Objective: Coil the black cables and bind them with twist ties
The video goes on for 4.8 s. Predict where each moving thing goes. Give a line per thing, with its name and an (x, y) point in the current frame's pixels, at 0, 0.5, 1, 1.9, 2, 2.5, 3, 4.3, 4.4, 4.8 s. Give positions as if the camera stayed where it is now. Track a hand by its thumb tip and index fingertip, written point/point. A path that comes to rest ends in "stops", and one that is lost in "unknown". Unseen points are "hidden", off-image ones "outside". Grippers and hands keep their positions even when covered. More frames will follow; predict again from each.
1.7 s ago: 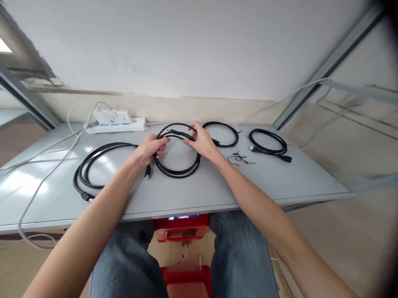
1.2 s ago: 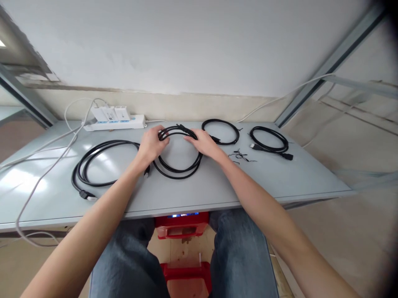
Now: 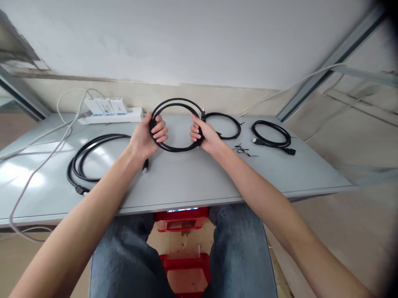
coiled black cable: (177, 125) (174, 130) (174, 131) (173, 140) (173, 140) (174, 136) (173, 137) (168, 136) (168, 137) (167, 131)
left hand: (155, 103)/(155, 120) (151, 116)/(148, 126) (150, 116)/(148, 122) (156, 119)/(157, 127) (156, 120)/(157, 127) (156, 114)/(157, 126) (155, 112)/(152, 126) (148, 107)/(140, 122) (148, 108)/(140, 122) (148, 111)/(141, 125)
right hand: (187, 104)/(200, 125) (186, 103)/(193, 124) (187, 119)/(198, 125) (186, 124)/(186, 129) (187, 122)/(184, 128) (189, 111)/(181, 116) (184, 116)/(185, 130) (191, 147)/(190, 145) (191, 149)/(191, 148) (187, 131)/(187, 128)

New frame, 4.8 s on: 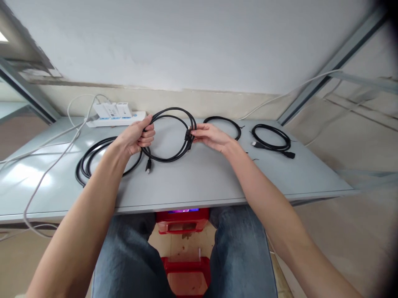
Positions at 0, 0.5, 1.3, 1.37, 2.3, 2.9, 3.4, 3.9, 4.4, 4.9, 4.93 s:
coiled black cable: (169, 134) (170, 134) (175, 136) (174, 138) (179, 128) (180, 145) (179, 143) (179, 149) (176, 145) (183, 133) (183, 134)
left hand: (152, 115)/(145, 128) (157, 113)/(146, 128) (161, 113)/(149, 130) (164, 117)/(149, 131) (162, 126)/(155, 128) (172, 130)/(157, 131) (169, 132)/(165, 134) (174, 124)/(161, 137) (165, 120)/(152, 134) (164, 122)/(158, 132) (163, 122)/(157, 132)
right hand: (189, 134)/(188, 131) (188, 128)/(190, 127) (189, 119)/(192, 125) (188, 117)/(190, 124) (190, 112)/(198, 125) (189, 126)/(193, 130) (194, 124)/(196, 128) (184, 122)/(191, 126) (187, 123)/(195, 126) (199, 114)/(203, 126) (198, 115)/(203, 127)

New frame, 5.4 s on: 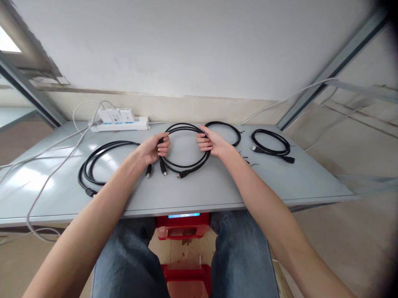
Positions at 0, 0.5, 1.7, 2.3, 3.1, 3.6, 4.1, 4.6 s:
coiled black cable: (184, 147) (181, 140) (173, 137) stops
coiled black cable: (223, 134) (223, 134) (223, 134) (222, 135) (177, 124) (172, 135) (172, 137) (177, 138)
black twist tie: (242, 132) (242, 132) (242, 132) (242, 132) (190, 110) (184, 119) (184, 120) (194, 120)
left hand: (168, 135)/(161, 139) (161, 128)/(155, 133) (163, 134)/(155, 118) (184, 150)/(182, 145) (165, 120)/(168, 123) (150, 127)/(151, 129) (149, 127)/(150, 129) (154, 124)/(158, 128)
right hand: (197, 126)/(204, 134) (199, 124)/(200, 131) (187, 130)/(194, 119) (204, 140)/(208, 138) (177, 144)/(170, 145) (171, 143)/(179, 153) (198, 125)/(195, 129) (192, 126)/(189, 130)

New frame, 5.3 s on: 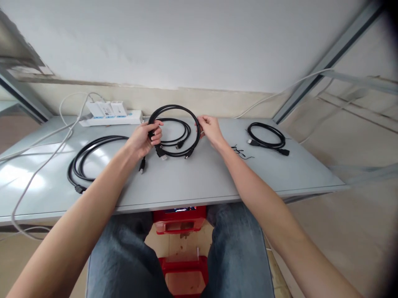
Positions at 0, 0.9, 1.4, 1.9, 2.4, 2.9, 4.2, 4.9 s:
coiled black cable: (174, 131) (167, 133) (169, 132) (167, 132) (163, 132) (164, 129) (164, 128) (160, 126)
black twist tie: (200, 123) (193, 131) (195, 130) (193, 129) (189, 128) (191, 123) (188, 128) (184, 118)
left hand: (160, 124)/(160, 124) (149, 116)/(149, 125) (149, 115)/(148, 125) (150, 116)/(147, 124) (145, 119)/(143, 123) (144, 118)/(144, 123) (186, 141)/(180, 140) (184, 134)/(168, 149)
right hand: (197, 115)/(200, 122) (191, 131)/(195, 134) (192, 130)/(201, 130) (191, 128)/(198, 129) (191, 129)/(192, 131) (188, 128)/(191, 124) (184, 132)/(188, 128) (180, 111)/(184, 124)

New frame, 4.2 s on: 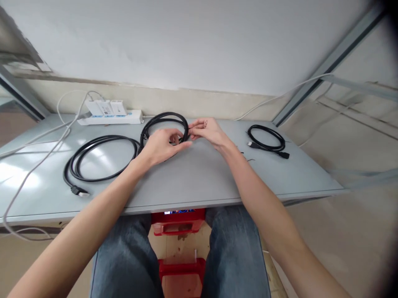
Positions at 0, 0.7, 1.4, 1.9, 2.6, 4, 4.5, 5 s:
black twist tie: (188, 129) (184, 119) (186, 128) (186, 127) (187, 125) (187, 129) stops
left hand: (187, 143)/(180, 142) (185, 136)/(169, 151) (190, 145)/(173, 152) (189, 145)/(171, 152) (187, 144)/(171, 153) (187, 150)/(172, 156) stops
right hand: (184, 133)/(189, 130) (181, 113)/(185, 125) (182, 132)/(188, 137) (185, 132)/(193, 135) (188, 125)/(188, 134) (183, 127)/(187, 138) (183, 131)/(189, 138) (181, 134)/(190, 135)

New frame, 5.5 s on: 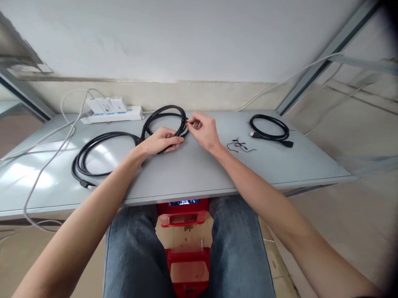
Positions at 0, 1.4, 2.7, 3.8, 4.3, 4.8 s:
black twist tie: (186, 121) (187, 123) (188, 125) (189, 123) (190, 118) (191, 114)
right hand: (186, 123)/(191, 126) (178, 134)/(188, 127) (177, 136)/(190, 131) (184, 125)/(190, 126) (187, 117)/(193, 119) (194, 104)/(200, 113)

